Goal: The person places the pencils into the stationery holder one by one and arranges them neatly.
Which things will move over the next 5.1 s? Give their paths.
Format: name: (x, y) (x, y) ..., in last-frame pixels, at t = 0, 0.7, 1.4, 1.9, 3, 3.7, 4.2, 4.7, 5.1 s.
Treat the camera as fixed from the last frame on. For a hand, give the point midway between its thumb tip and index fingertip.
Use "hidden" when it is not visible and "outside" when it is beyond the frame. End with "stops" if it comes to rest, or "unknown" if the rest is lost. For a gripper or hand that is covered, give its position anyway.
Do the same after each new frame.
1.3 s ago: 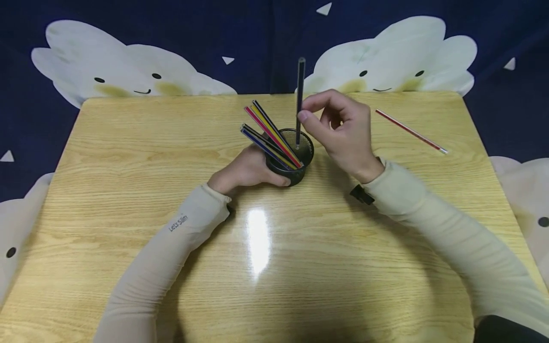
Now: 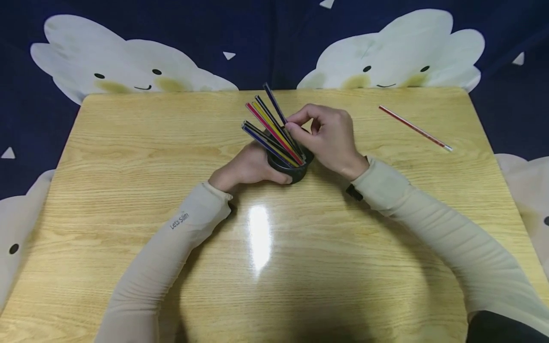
red pencil: (415, 128) (415, 128) (415, 128) (415, 128) (415, 128) (415, 126) (414, 127) (408, 129) (380, 134)
right hand: (290, 123) (286, 119) (304, 129) (327, 135) (395, 114) (413, 121) (412, 125) (404, 126) (380, 132)

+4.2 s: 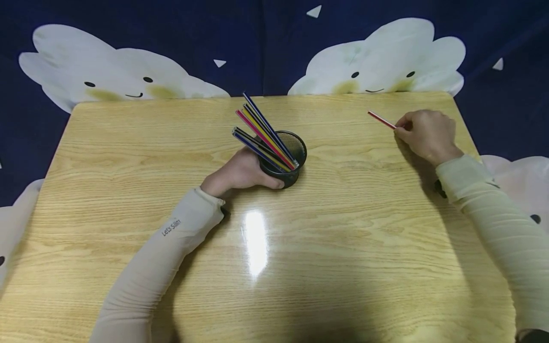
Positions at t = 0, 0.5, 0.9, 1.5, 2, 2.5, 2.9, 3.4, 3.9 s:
red pencil: (401, 131) (395, 133) (366, 138) (333, 150) (308, 141) (287, 113) (273, 122) (263, 135) (259, 143)
right hand: (400, 128) (392, 130) (369, 136) (337, 148) (316, 141) (300, 119) (282, 123) (271, 135) (268, 146)

